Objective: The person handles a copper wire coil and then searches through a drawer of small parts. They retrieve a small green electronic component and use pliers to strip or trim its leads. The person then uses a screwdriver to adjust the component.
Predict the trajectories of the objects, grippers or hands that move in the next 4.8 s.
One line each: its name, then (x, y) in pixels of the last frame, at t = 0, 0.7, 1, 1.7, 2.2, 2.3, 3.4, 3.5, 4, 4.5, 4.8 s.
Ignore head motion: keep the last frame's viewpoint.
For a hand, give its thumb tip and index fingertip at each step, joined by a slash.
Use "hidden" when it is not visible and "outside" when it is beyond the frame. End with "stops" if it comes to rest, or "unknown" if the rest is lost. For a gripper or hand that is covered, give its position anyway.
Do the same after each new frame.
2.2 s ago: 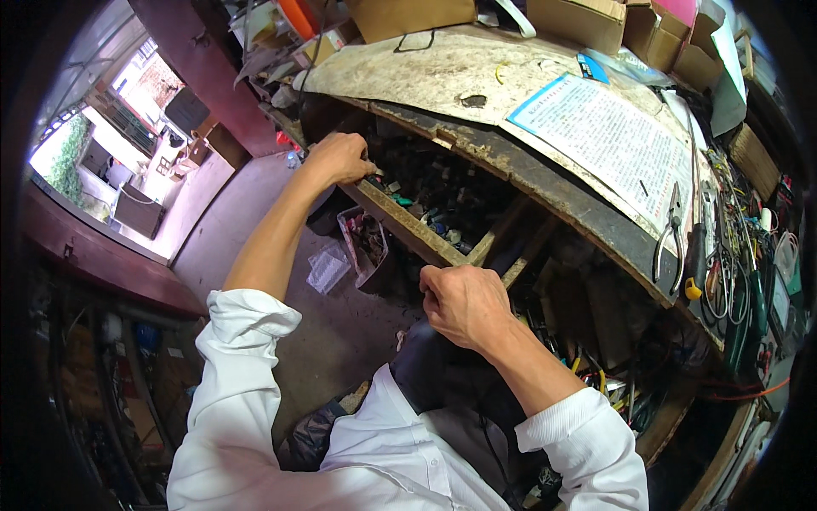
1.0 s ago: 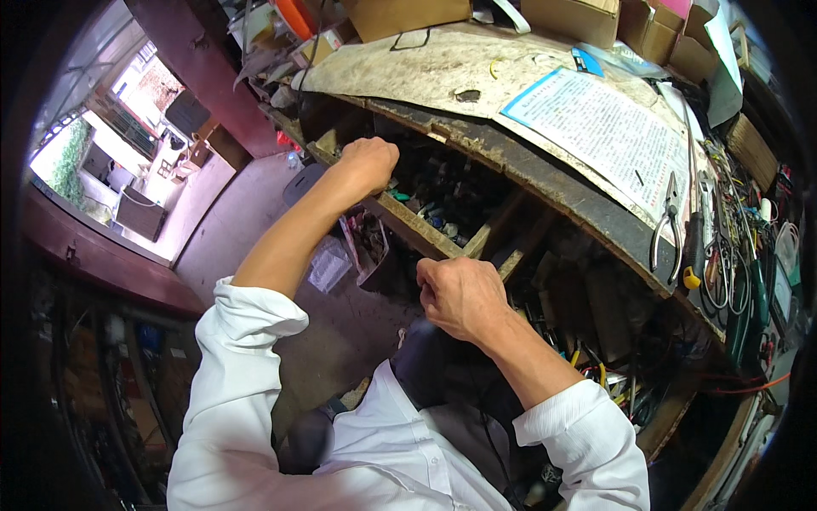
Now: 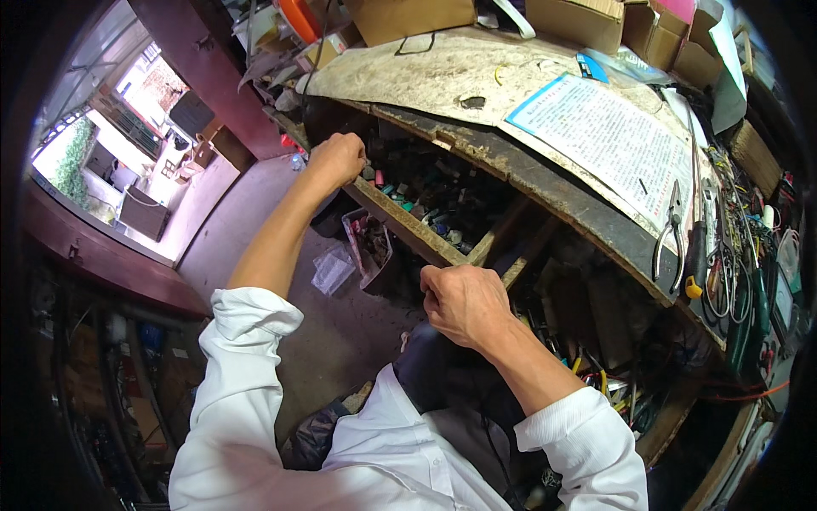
left hand: (359, 160)/(358, 158) (371, 176)/(361, 164) (383, 183)/(388, 161) (406, 169)/(410, 172) (359, 139)/(356, 125) (366, 146)/(359, 127) (359, 140)/(358, 136) (358, 147)/(357, 141) (407, 164)/(396, 157) (447, 191)/(439, 188) (377, 147)/(376, 140)

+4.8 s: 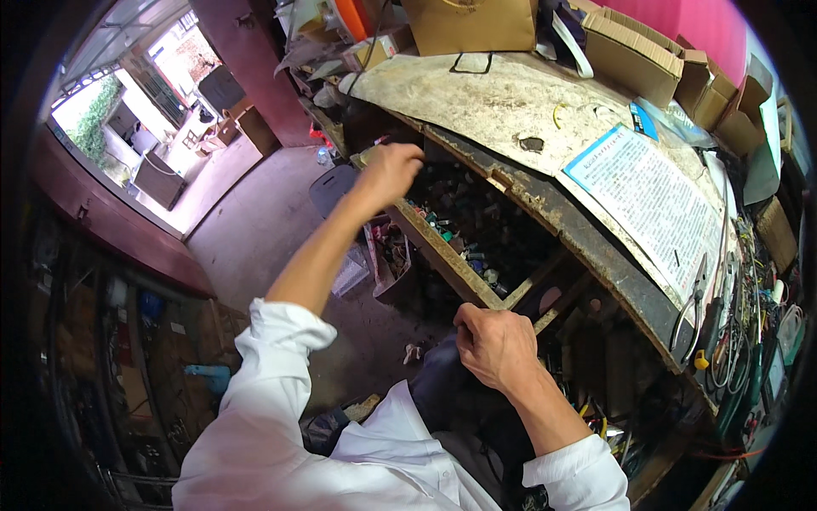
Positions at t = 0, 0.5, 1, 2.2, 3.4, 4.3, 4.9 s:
left hand: (421, 165)/(420, 156) (400, 159)/(395, 158) (408, 167)/(395, 167) (423, 151)/(420, 159) (386, 159)/(387, 154) (396, 165)/(392, 165) (400, 167)/(392, 162)

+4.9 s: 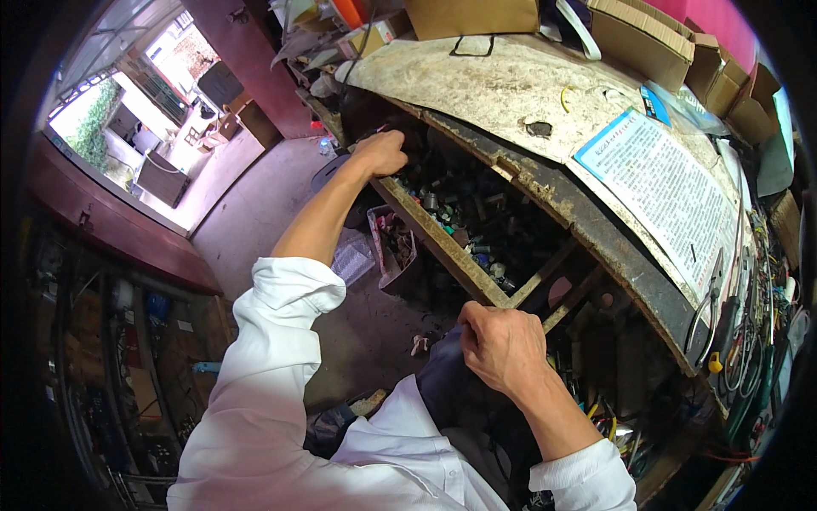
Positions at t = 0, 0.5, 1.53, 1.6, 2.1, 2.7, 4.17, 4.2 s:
small green electronic component: hidden (427, 169) (418, 189) (414, 192) (386, 260) (395, 264) (459, 285) (460, 286)
left hand: (399, 157)/(391, 152) (423, 161)/(430, 161) (429, 201)/(425, 184) (427, 207)/(421, 191) (390, 276)/(398, 242) (401, 281)/(406, 252) (453, 273)/(470, 269) (457, 275)/(473, 269)
right hand: (475, 332)/(472, 324) (475, 328)/(471, 318) (473, 324)/(474, 315) (475, 324)/(474, 314) (479, 325)/(475, 314) (480, 325)/(477, 316) (461, 304)/(478, 271) (460, 304)/(478, 269)

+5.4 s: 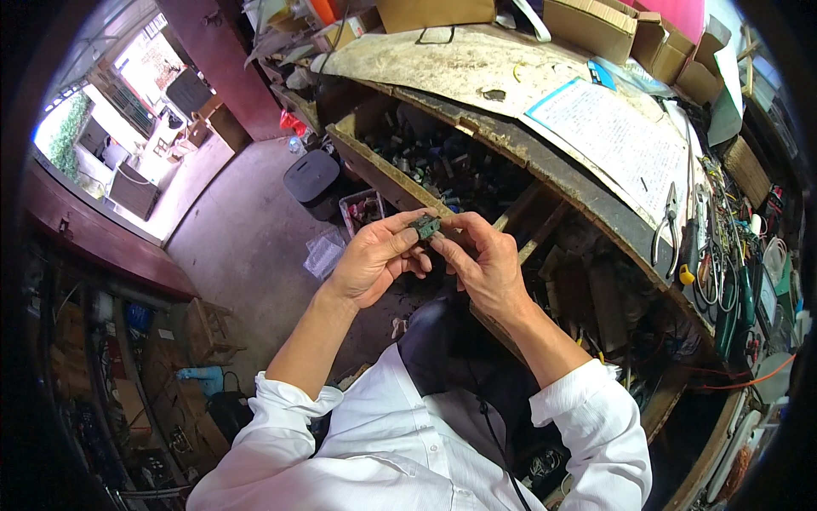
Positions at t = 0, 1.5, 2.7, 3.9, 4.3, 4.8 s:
small green electronic component: (426, 227) (427, 233) (427, 233) (314, 242) (321, 241) (417, 266)
left hand: (412, 231)/(432, 212) (419, 241)/(432, 211) (417, 241)/(432, 216) (290, 239)/(319, 239) (298, 222)/(331, 229) (396, 238)/(417, 258)
right hand: (436, 242)/(444, 231) (444, 243)/(448, 234) (442, 246)/(448, 236) (463, 247)/(470, 247) (461, 235)/(468, 233) (446, 237)/(454, 230)

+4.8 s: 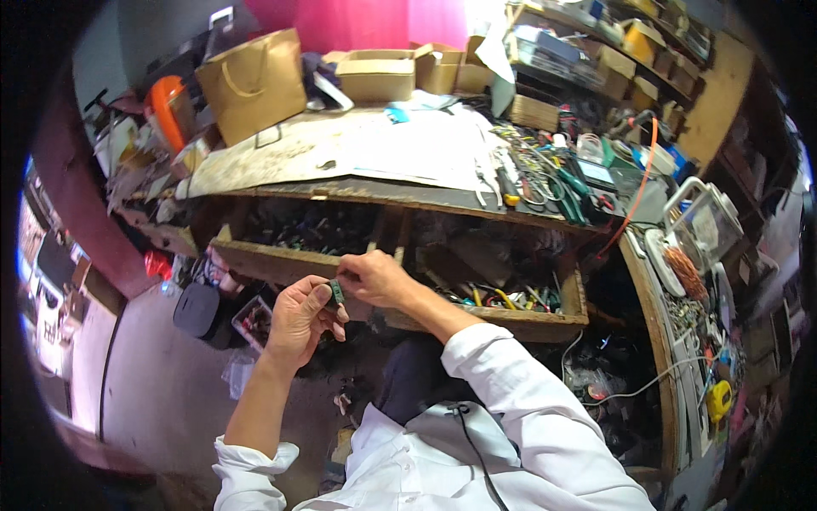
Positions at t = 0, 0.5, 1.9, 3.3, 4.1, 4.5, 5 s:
small green electronic component: (337, 293) (413, 268) (445, 250) (445, 250) (435, 251) stops
left hand: (315, 279)/(334, 290) (407, 266)/(409, 265) (445, 259)/(447, 248) (446, 256)/(451, 245) (448, 256)/(446, 245) stops
right hand: (342, 280)/(344, 273) (431, 264)/(436, 262) (486, 172)/(494, 172) (483, 173)/(491, 171) (532, 274)/(534, 271) (520, 260)/(529, 260) (541, 193)/(544, 183)

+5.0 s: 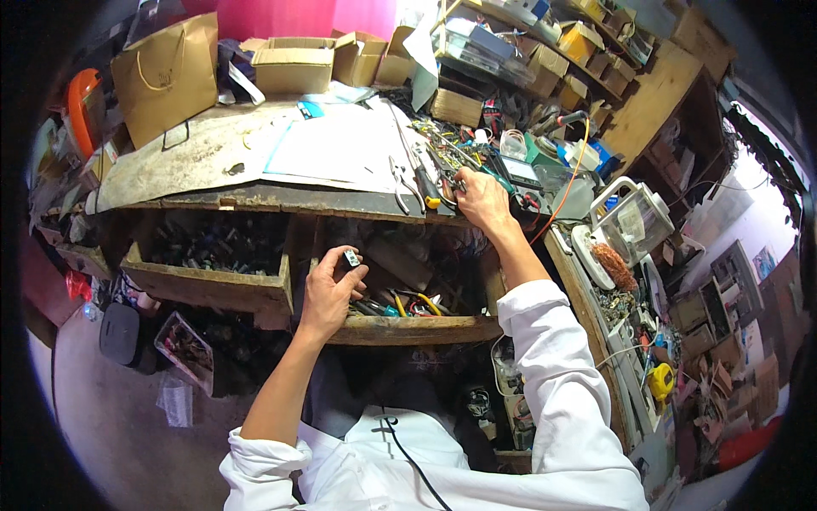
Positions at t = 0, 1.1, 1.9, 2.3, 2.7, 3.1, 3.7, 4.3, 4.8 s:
small green electronic component: (351, 258) (353, 260) (361, 267) (364, 265) (360, 265) (362, 268) (352, 279) (344, 277) (349, 272)
metal scissors with loop handles: (449, 181) (421, 272) (416, 279) (422, 287) (425, 288) (423, 290) (413, 293) (402, 293) (412, 296)
left hand: (364, 267)/(358, 255) (362, 270)/(359, 246) (358, 279)/(364, 250) (364, 274)/(359, 254) (360, 275)/(364, 252) (360, 279)/(365, 254) (371, 276)/(354, 279) (351, 270)/(343, 273) (363, 275)/(355, 269)
right hand: (458, 191)/(461, 180) (453, 300)/(451, 263) (438, 298)/(445, 268) (435, 304)/(446, 282) (446, 306)/(450, 282) (443, 307)/(447, 281) (433, 312)/(418, 286) (417, 314)/(409, 290) (422, 316)/(414, 292)

